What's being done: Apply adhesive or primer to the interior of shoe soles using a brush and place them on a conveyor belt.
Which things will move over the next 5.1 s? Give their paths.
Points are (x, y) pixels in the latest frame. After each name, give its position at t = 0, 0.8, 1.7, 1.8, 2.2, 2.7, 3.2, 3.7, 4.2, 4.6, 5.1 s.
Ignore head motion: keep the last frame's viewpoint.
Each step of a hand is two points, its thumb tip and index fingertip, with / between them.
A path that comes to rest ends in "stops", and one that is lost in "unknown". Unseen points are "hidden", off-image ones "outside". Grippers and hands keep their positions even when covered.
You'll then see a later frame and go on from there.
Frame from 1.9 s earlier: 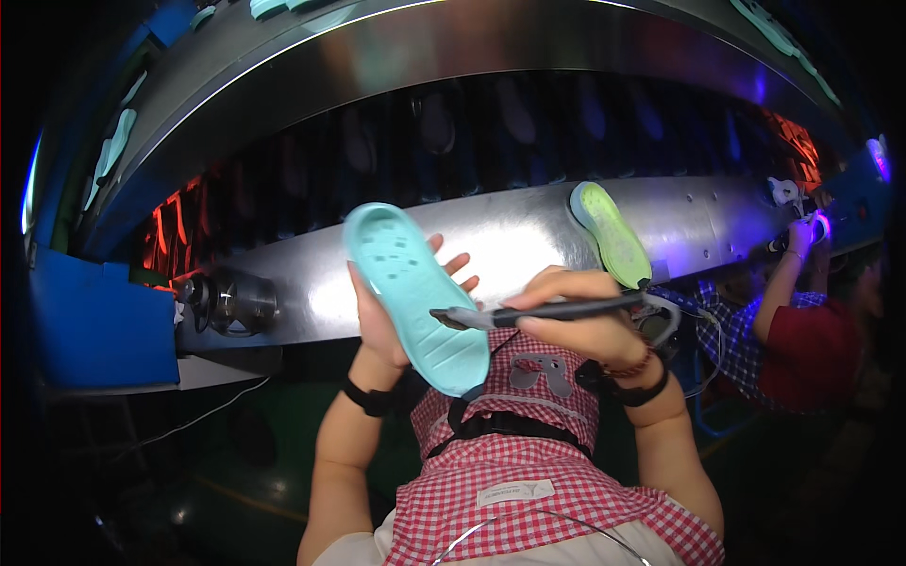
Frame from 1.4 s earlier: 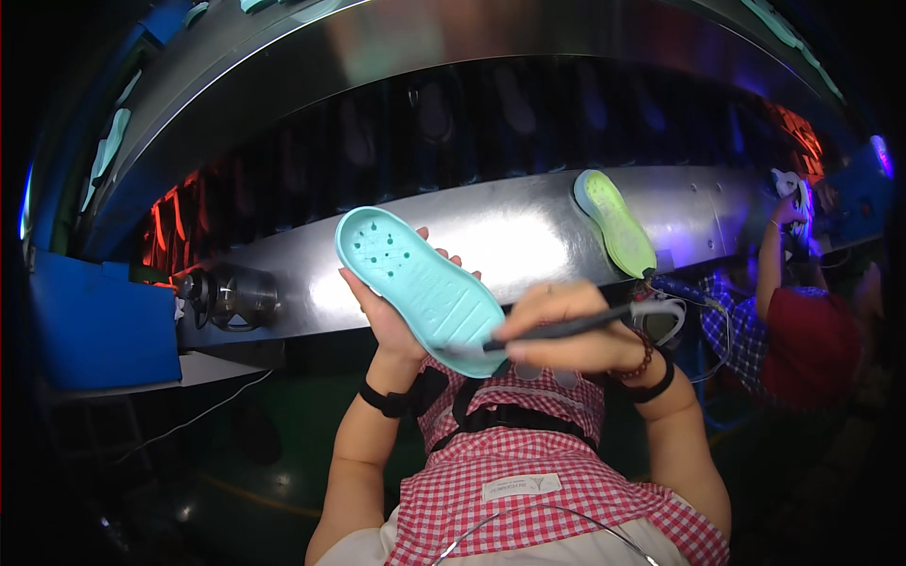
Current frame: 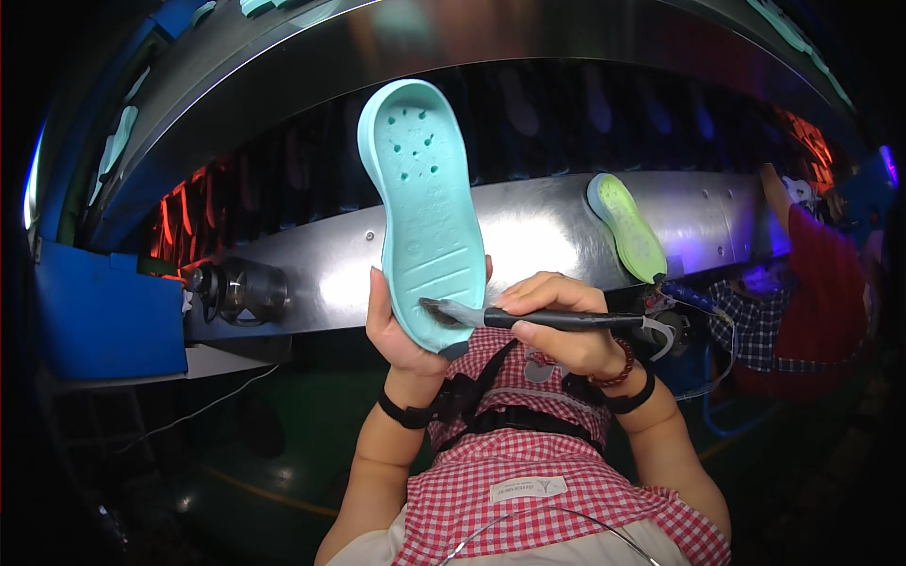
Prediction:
black-handled glue brush: (529, 318) (542, 323) (545, 287) (563, 251) (610, 291) (610, 257) (618, 260) (619, 256) (631, 262) (644, 269) (655, 250)
light blue shoe sole: (425, 216) (503, 235) (495, 273) (489, 270) (421, 250) (138, 113) stops
light blue shoe sole: hidden hidden hidden hidden outside outside outside outside outside outside (415, 191)
left hand: (368, 270)/(423, 221) (421, 239)/(477, 229) (447, 267)/(480, 254) (445, 276)/(483, 259) (343, 295)/(382, 256) (210, 25)/(180, 25) (290, 21)/(276, 6) outside outside outside (385, 243)/(458, 202)
right hand: (516, 330)/(508, 311) (532, 344)/(516, 327) (539, 305)/(520, 291) (556, 255)/(542, 240) (629, 296)/(609, 280) (623, 257)/(611, 243) (627, 259)/(619, 250) (629, 257)/(621, 247) (641, 264)/(633, 252) (650, 271)/(646, 257) (655, 256)/(657, 240)

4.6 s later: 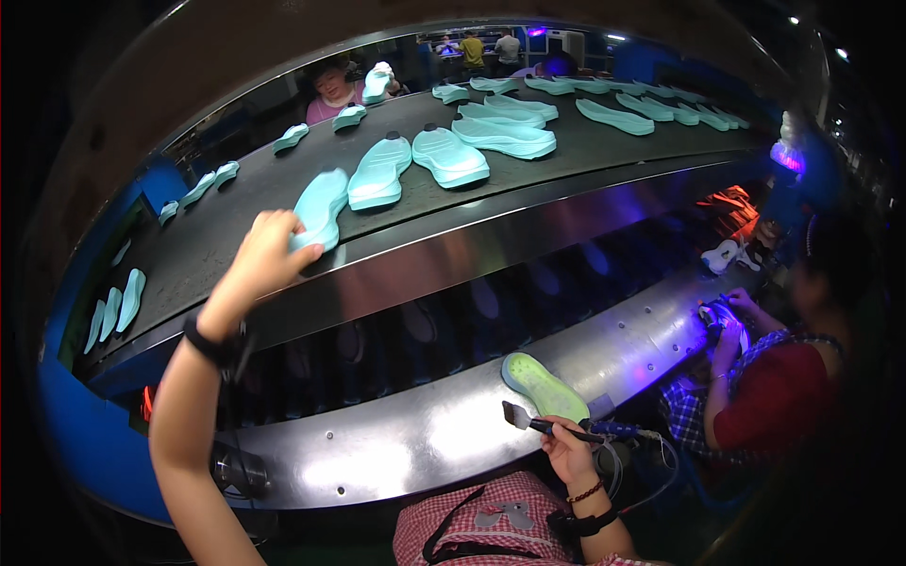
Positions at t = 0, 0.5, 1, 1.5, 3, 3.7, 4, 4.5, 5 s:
black-handled glue brush: (549, 427) (544, 413) (446, 439) (415, 473) (440, 472) (454, 492) (451, 484) (444, 502) (443, 498)
light blue shoe sole: (320, 211) (345, 404) (433, 461) (409, 456) (385, 458) (359, 453) (354, 453) stops
left hand: (317, 250)/(298, 233) (303, 451)/(352, 421) (362, 451)/(418, 435) (350, 455)/(385, 434) (314, 454)/(376, 425) (293, 453)/(347, 420) (287, 453)/(343, 419) stops
right hand: (556, 427)/(549, 417) (545, 418)/(544, 403) (446, 443)/(437, 432) (409, 481)/(399, 469) (432, 491)/(420, 479) (448, 509)/(433, 498) (440, 502)/(426, 488) (446, 516)/(430, 505) (438, 514)/(422, 501)

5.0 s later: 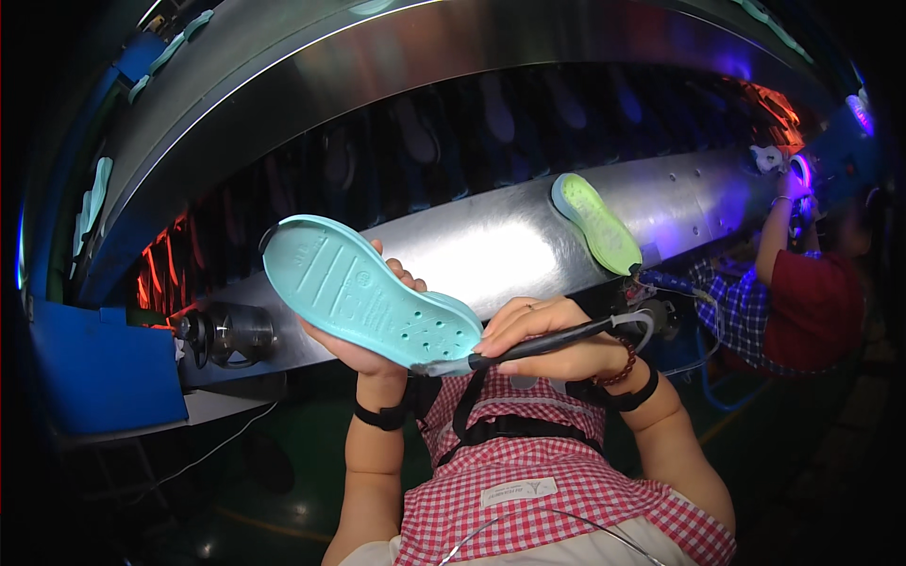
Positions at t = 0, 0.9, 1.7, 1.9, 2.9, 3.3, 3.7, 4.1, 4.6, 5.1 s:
black-handled glue brush: (515, 350) (520, 318) (564, 331) (555, 322) (505, 361) (554, 292) (521, 309) (523, 276) (521, 303) (540, 278)
light blue shoe sole: (371, 294) (425, 238) (452, 299) (441, 297) (400, 294) (377, 276) (386, 268) (405, 243) (429, 192) (426, 170)
left hand: (291, 305)/(375, 240) (365, 286)/(416, 249) (377, 306)/(429, 299) (368, 313)/(425, 300) (316, 299)/(389, 241) (283, 298)/(354, 218) (299, 289)/(363, 217) (305, 260)/(376, 200) (379, 258)/(429, 209) (352, 241)/(430, 182)
right hand: (505, 372)/(487, 355) (505, 342)/(486, 324) (561, 351)/(537, 342) (549, 342)/(530, 331) (491, 382)/(472, 366) (530, 318)/(514, 296) (509, 329)/(492, 311) (523, 284)/(507, 269) (510, 314)/(499, 292) (528, 298)/(512, 268)

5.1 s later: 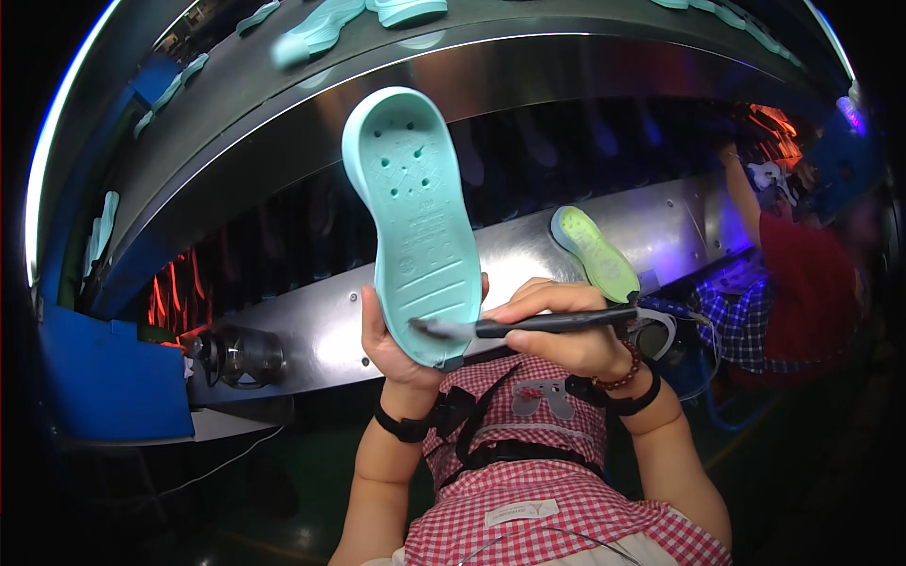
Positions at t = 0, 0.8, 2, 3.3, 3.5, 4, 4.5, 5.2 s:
black-handled glue brush: (521, 324) (545, 351) (573, 246) (576, 294) (580, 292) (581, 288) (592, 287) (590, 296)
light blue shoe sole: (416, 226) (497, 287) (493, 298) (114, 200) stops
light blue shoe sole: (317, 30) (317, 30) (317, 30) (317, 30) (317, 30) (317, 30) (317, 30) (291, 32)
light blue shoe sole: (408, 8) (408, 8) (408, 8) (408, 8) outside (352, 3) stops
left hand: (350, 288)/(421, 234) (442, 284)/(478, 280) (443, 309)/(480, 299) (332, 36)/(310, 13) (387, 18)/(347, 24) outside outside (329, 50)/(303, 35)
right hand: (510, 341)/(495, 315) (540, 378)/(517, 368) (561, 243)/(555, 232) (583, 289)/(572, 282) (587, 291)/(576, 284) (588, 286)/(578, 281) (598, 287)/(589, 281) (597, 291)/(587, 287)

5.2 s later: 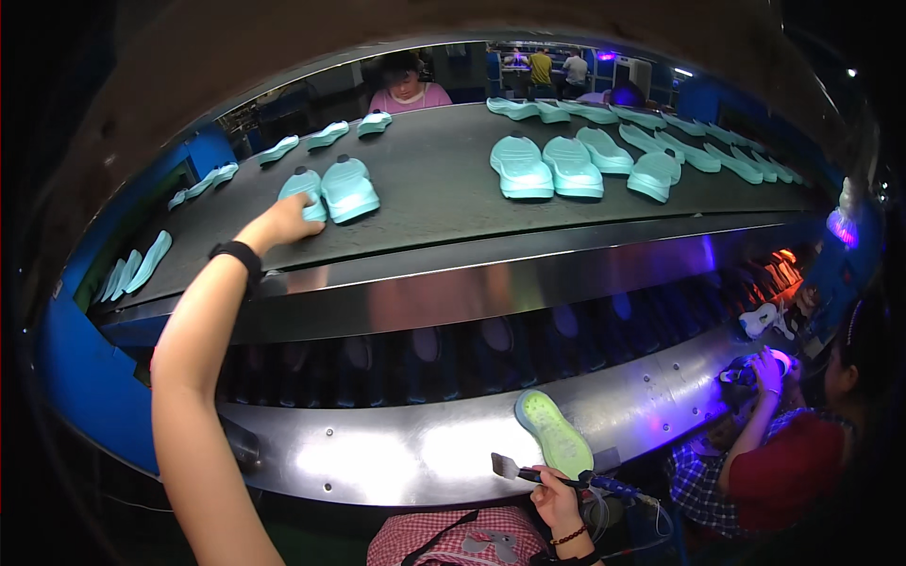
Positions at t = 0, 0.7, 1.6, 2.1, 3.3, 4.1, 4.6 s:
black-handled glue brush: (538, 475) (565, 444) (437, 442) (440, 499) (438, 508) (440, 518) (465, 516)
light blue shoe sole: (302, 195) (361, 306) (417, 484) (385, 472) (326, 447) (429, 473) (407, 485)
left hand: (324, 226)/(310, 201) (330, 393)/(349, 356) (360, 455)/(421, 451) (333, 445)/(387, 441) (253, 448)/(315, 407) (372, 469)/(413, 470) (344, 472)/(385, 477)
right hand: (545, 472)/(536, 467) (570, 453)/(572, 439) (428, 447)/(426, 435) (424, 509)/(416, 497) (429, 523)/(418, 509) (433, 541)/(416, 528) (454, 530)/(437, 517)

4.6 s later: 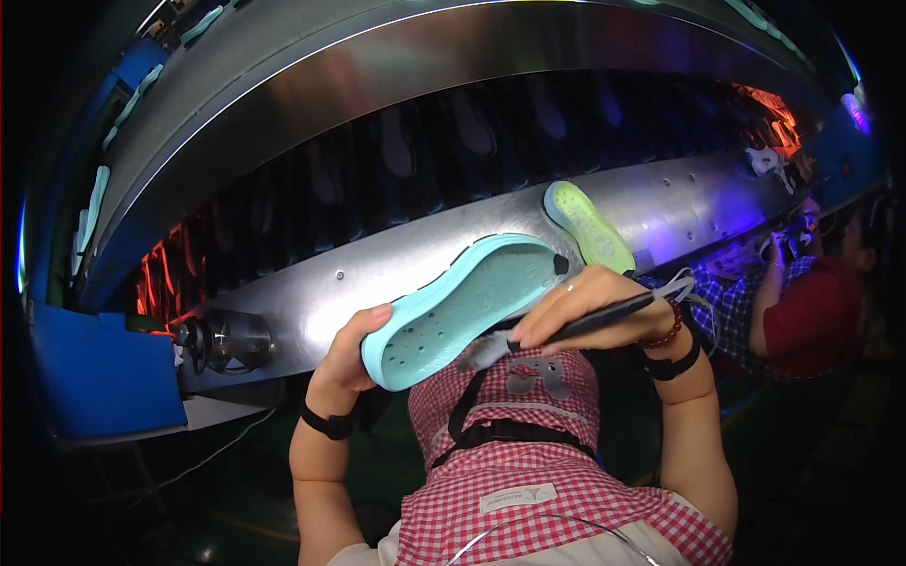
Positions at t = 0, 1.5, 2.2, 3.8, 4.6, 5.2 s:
black-handled glue brush: (559, 327) (530, 347) (503, 350) (559, 348) (542, 265) (567, 265)
light blue shoe sole: (462, 308) (373, 296) (370, 237) (467, 322) (457, 285) (91, 187)
left hand: (385, 311)/(432, 305) (272, 306)/(347, 235) (330, 289)/(385, 235) (425, 310)/(451, 314) (424, 289)/(456, 275) (105, 152)/(128, 132)
right hand: (546, 350)/(526, 337) (517, 366)/(499, 349) (493, 355)/(478, 336) (551, 354)/(528, 351) (522, 263)/(516, 247) (586, 263)/(570, 250)

